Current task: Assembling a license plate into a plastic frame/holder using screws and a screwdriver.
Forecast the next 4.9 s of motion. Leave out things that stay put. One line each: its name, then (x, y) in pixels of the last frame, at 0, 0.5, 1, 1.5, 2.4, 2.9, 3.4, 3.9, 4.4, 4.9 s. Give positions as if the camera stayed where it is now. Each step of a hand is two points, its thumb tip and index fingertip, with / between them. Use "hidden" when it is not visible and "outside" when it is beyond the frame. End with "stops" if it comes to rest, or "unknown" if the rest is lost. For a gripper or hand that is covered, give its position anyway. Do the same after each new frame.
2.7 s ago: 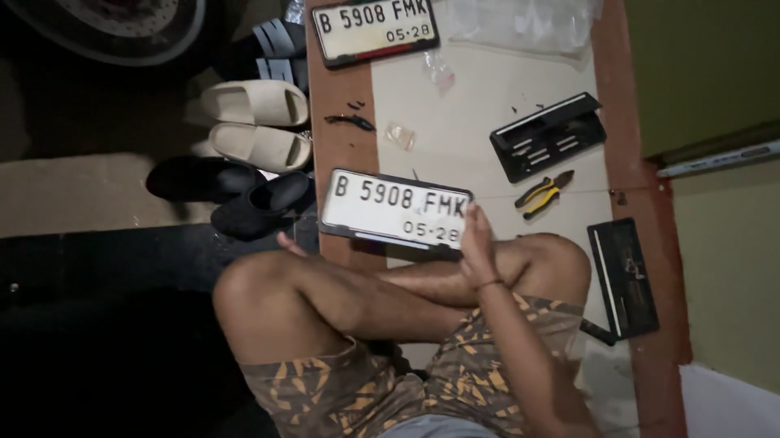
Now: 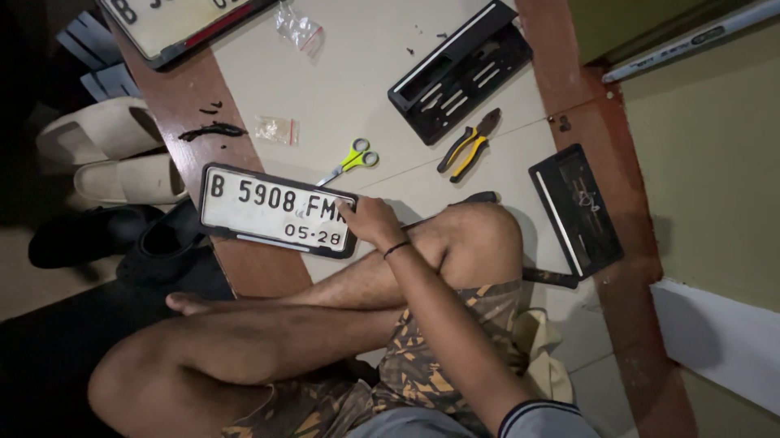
white license plate in black frame: (279, 211) (284, 211) (264, 219) stops
black slotted plate holder: (461, 73) (461, 73) (467, 75) (451, 88) (289, 149) (294, 143) (287, 131) (289, 137) (288, 137) (283, 138)
small dark screw: (409, 51) (409, 51) (409, 51) (409, 51) (409, 73) (364, 141) (303, 235) (296, 238) (304, 236) (291, 235)
right hand: (337, 204)/(358, 215) (345, 197)/(365, 205) (432, 80)/(434, 103) (419, 116)/(421, 124) (401, 82)/(405, 69) (366, 108)/(368, 108) (297, 239)/(298, 228) (290, 241)/(288, 233) (296, 241)/(297, 232) (283, 241)/(279, 231)

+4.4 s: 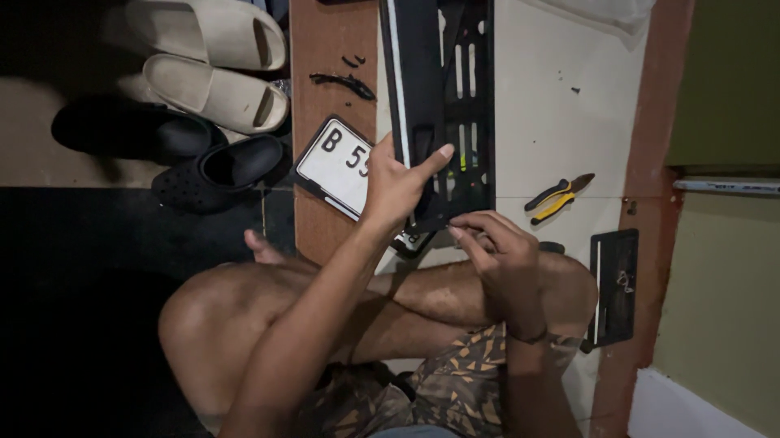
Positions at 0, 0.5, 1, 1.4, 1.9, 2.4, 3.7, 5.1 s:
black slotted plate holder: (440, 109) (434, 111) (433, 110) (437, 102) (438, 97) (440, 97) (487, 124) (456, 175)
small dark screw: (575, 90) (575, 90) (575, 90) (575, 90) (575, 90) (575, 90) hidden (480, 85)
left hand: (449, 150)/(436, 140) (446, 148)/(435, 140) (446, 146)/(435, 139) (449, 145)/(435, 138) (446, 142)/(432, 137) (450, 144)/(434, 138) (471, 170)/(462, 159) (462, 146)/(454, 114)
right hand: (455, 232)/(457, 223) (455, 232)/(455, 220) (451, 227)/(458, 220) (445, 219)/(460, 224) (446, 219)/(463, 220) (445, 219)/(456, 218) (565, 93)/(559, 95) (490, 98)/(494, 80)

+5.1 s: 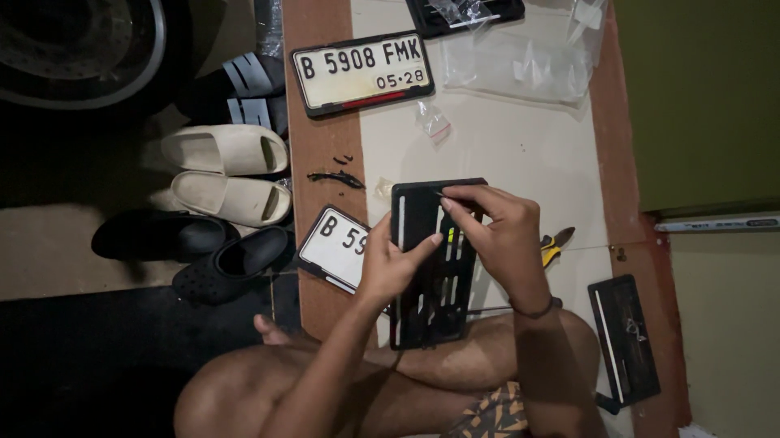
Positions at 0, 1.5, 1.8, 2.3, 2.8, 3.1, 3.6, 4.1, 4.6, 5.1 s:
black slotted plate holder: (434, 263) (429, 264) (430, 265) (421, 258) (420, 255) (413, 250) stops
black and yellow screwdriver: (507, 308) (507, 308) (507, 308) (507, 308) (519, 297) (536, 237) (497, 266) (493, 275) (507, 278) (519, 297)
small dark screw: (439, 193) hidden hidden (427, 186) (412, 175) (404, 172) (422, 177) (425, 184) (437, 187) (446, 186)
left hand: (438, 237)/(429, 212) (437, 235)/(423, 207) (436, 235)/(422, 208) (427, 229)/(415, 207) (421, 224)/(408, 202) (415, 220)/(403, 198) (416, 222)/(405, 199) (420, 228)/(411, 206) (423, 227)/(412, 200) (426, 226)/(415, 201)
right hand: (450, 201)/(450, 187) (442, 198)/(442, 186) (437, 190)/(448, 200) (485, 224)/(492, 235) (502, 283)/(502, 285) (518, 244)/(519, 248) (491, 293)/(488, 244) (488, 299)/(483, 251) (504, 302)/(495, 249) (514, 308)/(519, 266)

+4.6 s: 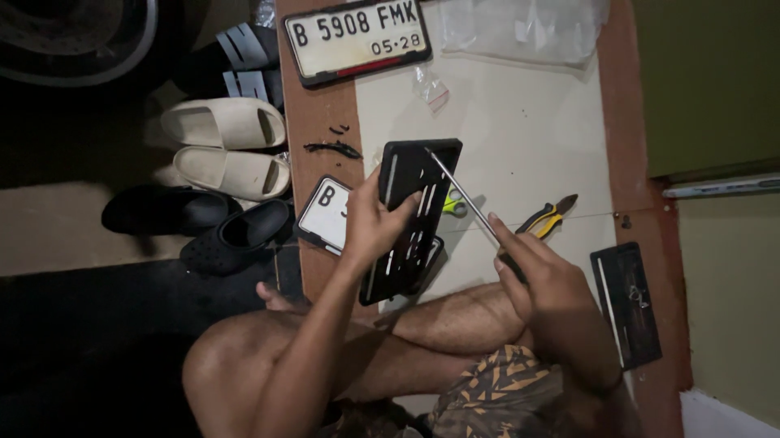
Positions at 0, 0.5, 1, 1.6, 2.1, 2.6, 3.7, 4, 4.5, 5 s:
black slotted plate holder: (409, 221) (411, 215) (411, 209) (401, 206) (396, 207) (387, 206) stops
black and yellow screwdriver: (492, 236) (496, 260) (506, 254) (512, 246) (509, 261) (512, 249) (497, 249) (510, 252) (525, 237) (508, 238)
small dark screw: (428, 150) (438, 146) (444, 152) (437, 150) (428, 147) (419, 142) (413, 140) hidden hidden hidden
left hand: (417, 194)/(406, 167) (419, 193)/(408, 167) (416, 195)/(408, 168) (405, 193)/(399, 157) (403, 192)/(394, 151) (394, 187)/(383, 154) (387, 189)/(382, 154) (389, 197)/(382, 154) (394, 190)/(389, 152) (393, 176)/(389, 143)
right hand: (496, 266)/(488, 213) (504, 270)/(510, 228) (525, 264)/(536, 234) (535, 257)/(543, 231) (524, 272)/(532, 246) (525, 269)/(545, 241) (526, 262)/(539, 239) (541, 249)/(549, 228) (542, 241)/(539, 235) (541, 232)/(539, 222)

